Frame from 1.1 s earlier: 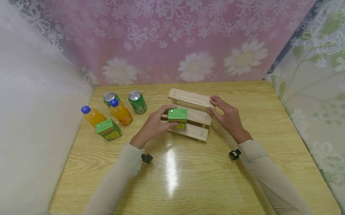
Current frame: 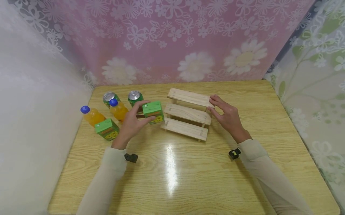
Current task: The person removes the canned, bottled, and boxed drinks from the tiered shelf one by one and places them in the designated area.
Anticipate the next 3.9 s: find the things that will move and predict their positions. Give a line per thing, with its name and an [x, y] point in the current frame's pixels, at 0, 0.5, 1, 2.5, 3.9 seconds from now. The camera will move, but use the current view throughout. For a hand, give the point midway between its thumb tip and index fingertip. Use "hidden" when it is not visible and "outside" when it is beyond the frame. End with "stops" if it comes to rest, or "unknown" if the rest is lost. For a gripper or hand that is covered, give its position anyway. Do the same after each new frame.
green drink carton: [154, 112] [148, 113] [144, 113] [137, 116] [137, 117]
left hand: [158, 110] [153, 110] [148, 111] [140, 114] [140, 113]

